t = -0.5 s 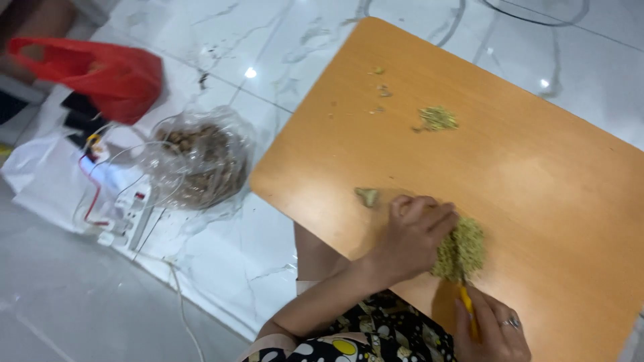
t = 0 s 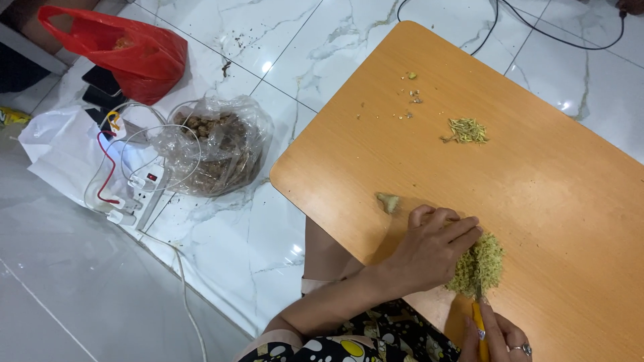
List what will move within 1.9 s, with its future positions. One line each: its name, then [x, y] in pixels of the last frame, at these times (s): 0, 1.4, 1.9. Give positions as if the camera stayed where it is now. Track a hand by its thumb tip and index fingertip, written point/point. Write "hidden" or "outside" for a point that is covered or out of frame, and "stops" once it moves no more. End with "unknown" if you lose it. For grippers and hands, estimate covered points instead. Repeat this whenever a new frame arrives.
yellow-handled knife: [477, 300] [480, 282] [470, 291]
left hand: [457, 245]/[479, 230] [450, 243]/[474, 224] [428, 249]/[454, 235]

